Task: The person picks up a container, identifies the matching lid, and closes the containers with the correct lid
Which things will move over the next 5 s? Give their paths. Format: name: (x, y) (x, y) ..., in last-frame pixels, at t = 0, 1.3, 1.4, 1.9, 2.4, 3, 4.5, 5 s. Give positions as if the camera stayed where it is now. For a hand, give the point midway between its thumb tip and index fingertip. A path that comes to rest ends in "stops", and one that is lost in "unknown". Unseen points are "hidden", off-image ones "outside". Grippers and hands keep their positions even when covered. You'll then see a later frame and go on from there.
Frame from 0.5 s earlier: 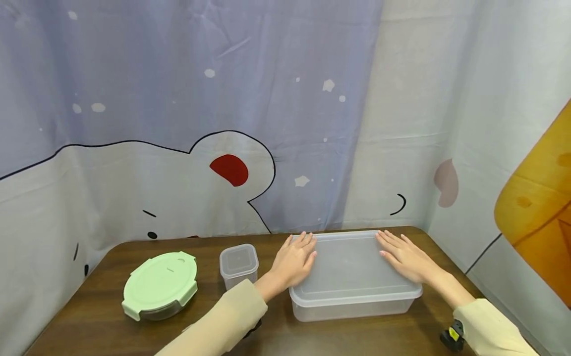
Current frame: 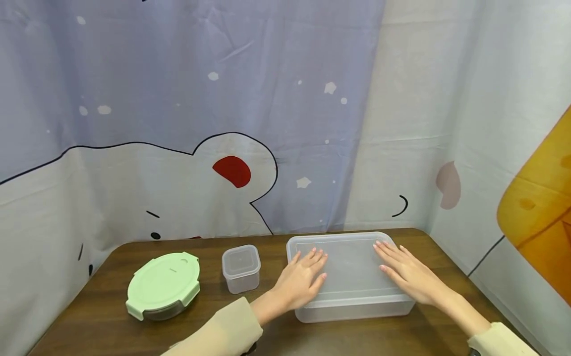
left hand: (325, 263) (326, 276) stops
right hand: (375, 255) (376, 271) stops

